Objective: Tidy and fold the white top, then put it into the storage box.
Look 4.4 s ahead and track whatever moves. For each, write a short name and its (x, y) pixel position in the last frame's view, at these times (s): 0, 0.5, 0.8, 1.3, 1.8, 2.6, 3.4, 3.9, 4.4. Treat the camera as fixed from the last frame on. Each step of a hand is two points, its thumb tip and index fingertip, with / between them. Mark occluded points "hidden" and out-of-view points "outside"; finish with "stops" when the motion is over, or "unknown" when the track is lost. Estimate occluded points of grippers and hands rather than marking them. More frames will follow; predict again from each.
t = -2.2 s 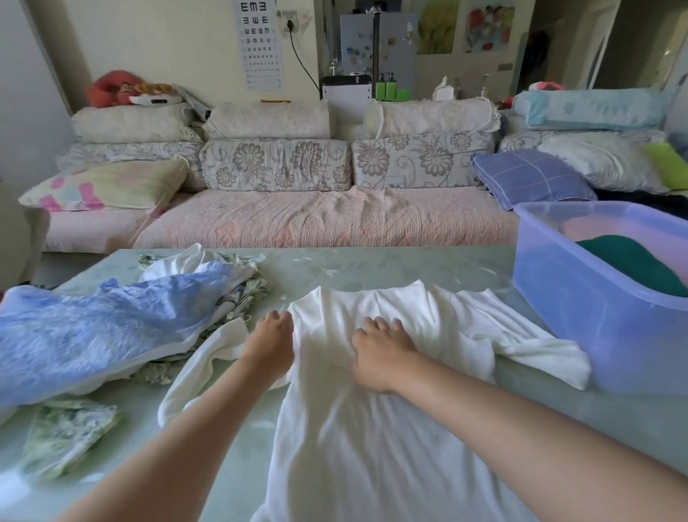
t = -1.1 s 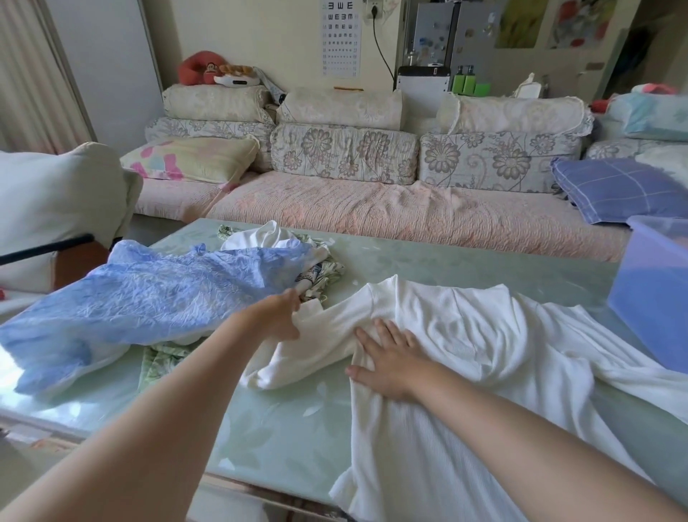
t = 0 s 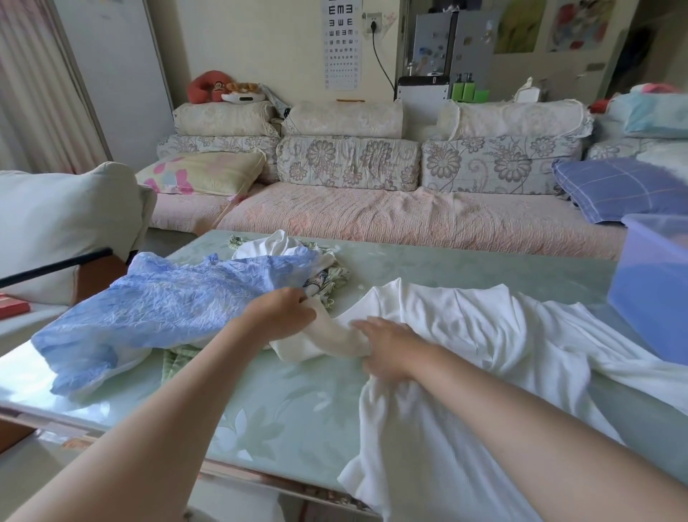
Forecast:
white long-sleeved top: (473, 387) (466, 387) (469, 388) (468, 389) (472, 391) (455, 384) (470, 386) (483, 388) (480, 395)
left hand: (307, 309)/(303, 310) (407, 300)/(420, 295) (378, 348)/(383, 328) (412, 317)/(430, 302) (387, 326)/(410, 333) (384, 305)/(387, 306) (444, 329)/(459, 303) (473, 293)/(477, 297) (505, 357)/(515, 334)
right hand: (364, 357)/(351, 316) (453, 317)/(452, 308) (442, 347)/(424, 302) (501, 297)/(506, 285) (480, 343)/(480, 342) (479, 322)/(476, 333) (543, 335)/(504, 331) (548, 300)/(548, 308) (564, 381)/(560, 364)

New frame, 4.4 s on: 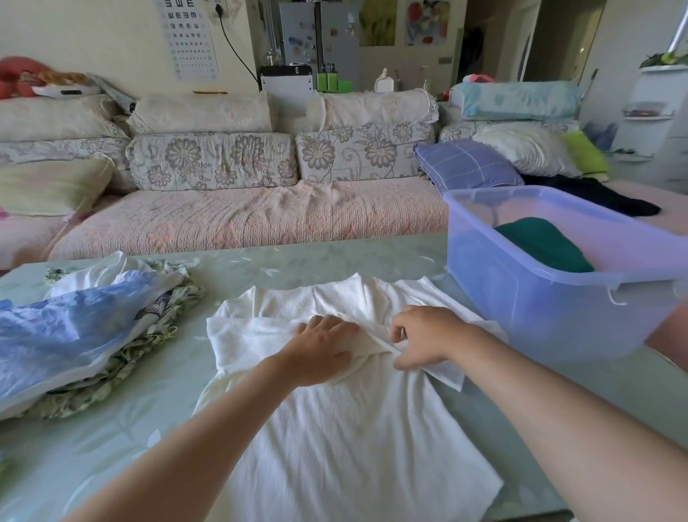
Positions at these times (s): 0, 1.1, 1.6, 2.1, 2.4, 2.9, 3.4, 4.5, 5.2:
white long-sleeved top: (328, 396) (323, 393) (324, 395) (323, 394) (319, 383) (313, 368) (305, 371) (315, 370) (305, 372)
left hand: (348, 350)/(358, 323) (301, 332)/(296, 331) (258, 345)/(267, 328) (317, 344)/(299, 308) (308, 339)/(292, 310) (306, 311)/(300, 293) (401, 321)/(418, 309) (359, 319)/(369, 281) (262, 309)/(266, 304)
right hand: (397, 361)/(396, 344) (351, 334)/(344, 325) (346, 347)/(338, 326) (330, 354)/(336, 315) (320, 343)/(332, 305) (348, 306)/(346, 282) (441, 326)/(436, 316) (420, 285)/(412, 280) (343, 314)/(336, 301)

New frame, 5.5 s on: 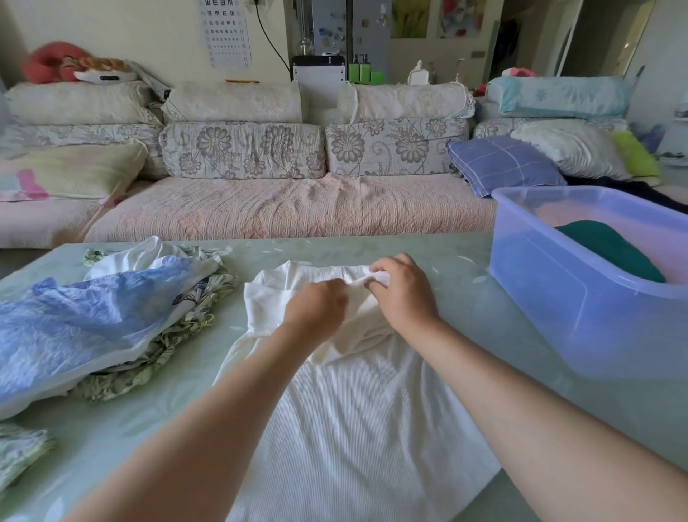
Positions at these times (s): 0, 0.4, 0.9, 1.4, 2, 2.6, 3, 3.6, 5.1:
white long-sleeved top: (344, 371) (345, 367) (346, 368) (348, 360) (355, 350) (358, 354) (355, 357) (354, 360) (352, 363)
left hand: (342, 292)/(343, 288) (282, 307)/(290, 273) (345, 302)/(348, 308) (383, 291)/(389, 286) (391, 243)/(386, 251) (373, 288)/(373, 280) (340, 336)/(326, 329) (320, 302)/(309, 304) (290, 340)/(283, 331)
right hand: (369, 284)/(370, 274) (399, 329)/(401, 308) (406, 319)/(417, 313) (429, 328)/(425, 318) (435, 316)/(426, 309) (435, 312)/(416, 303) (423, 311)/(404, 307) (429, 320)/(407, 314) (397, 292)/(374, 278)

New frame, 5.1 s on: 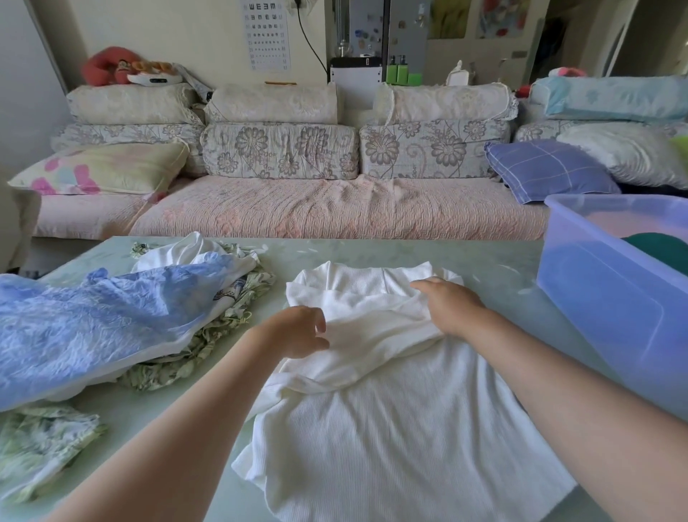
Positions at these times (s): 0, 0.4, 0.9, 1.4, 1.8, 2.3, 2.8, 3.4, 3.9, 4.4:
white long-sleeved top: (389, 371) (383, 364) (384, 364) (382, 367) (380, 366) (380, 363) (380, 363) (386, 375) (374, 408) (373, 387)
left hand: (328, 343)/(320, 333) (309, 292)/(307, 287) (298, 361)/(312, 330) (257, 338)/(247, 352) (261, 333)/(246, 330) (339, 321)/(344, 316) (321, 358)/(317, 315) (277, 395)/(274, 403) unknown
right hand: (438, 300)/(414, 284) (443, 282)/(435, 273) (405, 322)/(400, 296) (321, 360)/(311, 337) (318, 355)/(309, 340) (377, 317)/(381, 293) (369, 317)/(355, 297) (310, 418)/(308, 358) (310, 477)/(310, 417) (335, 352)/(335, 324)

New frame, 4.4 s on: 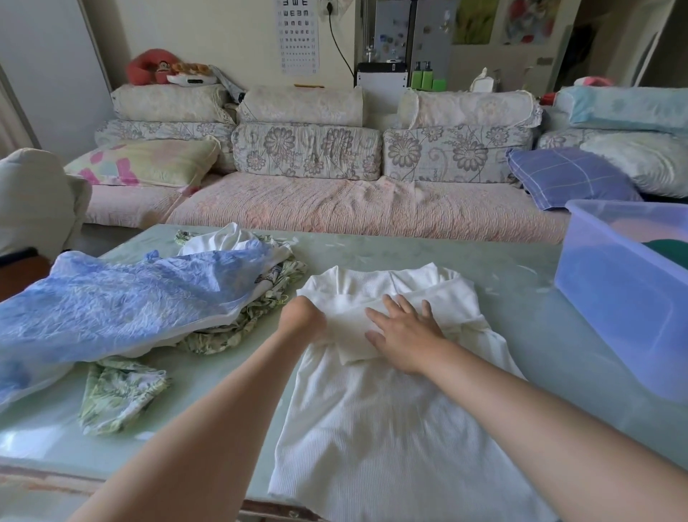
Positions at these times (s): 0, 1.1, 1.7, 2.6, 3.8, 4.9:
white long-sleeved top: (400, 364) (417, 354) (421, 355) (422, 354) (437, 373) (432, 370)
left hand: (312, 322)/(310, 328) (386, 316)/(391, 296) (394, 305)/(389, 282) (386, 288)/(387, 272) (423, 455)/(438, 430) (409, 329)/(409, 332)
right hand: (368, 330)/(367, 308) (388, 306)/(387, 305) (408, 304)/(396, 286) (402, 304)/(415, 288) (452, 356)/(444, 362) (413, 373)/(408, 335)

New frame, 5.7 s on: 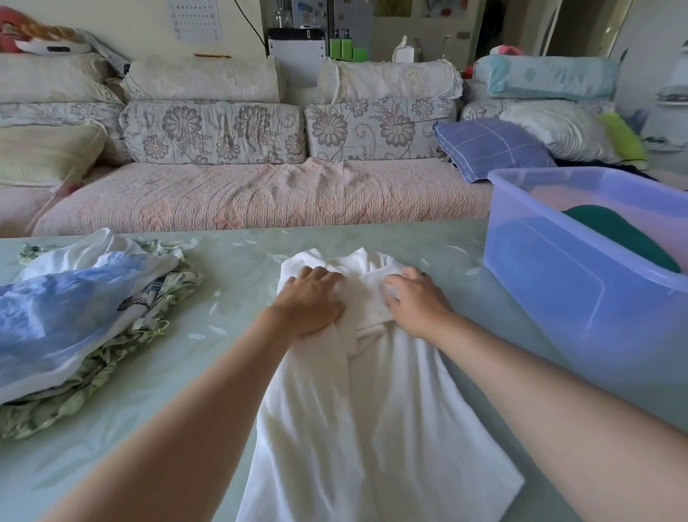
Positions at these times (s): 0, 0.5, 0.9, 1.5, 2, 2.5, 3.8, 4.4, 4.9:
white long-sleeved top: (360, 371) (362, 363) (326, 362) (316, 359) (309, 365) (310, 378) (345, 392) (332, 403) (325, 415)
left hand: (341, 299)/(343, 272) (353, 302)/(350, 282) (306, 252)/(293, 250) (314, 261)/(326, 261) (292, 282)/(294, 267) (274, 309)/(286, 301) outside/(383, 426) (327, 460)/(303, 406) (295, 414)/(292, 423)
right hand: (386, 296)/(388, 286) (390, 284)/(392, 280) (312, 294)/(291, 288) (285, 318)/(312, 272) (268, 348)/(291, 286) (260, 354)/(295, 294) (388, 408)/(398, 381) (374, 406)/(360, 402) (341, 444)/(316, 425)

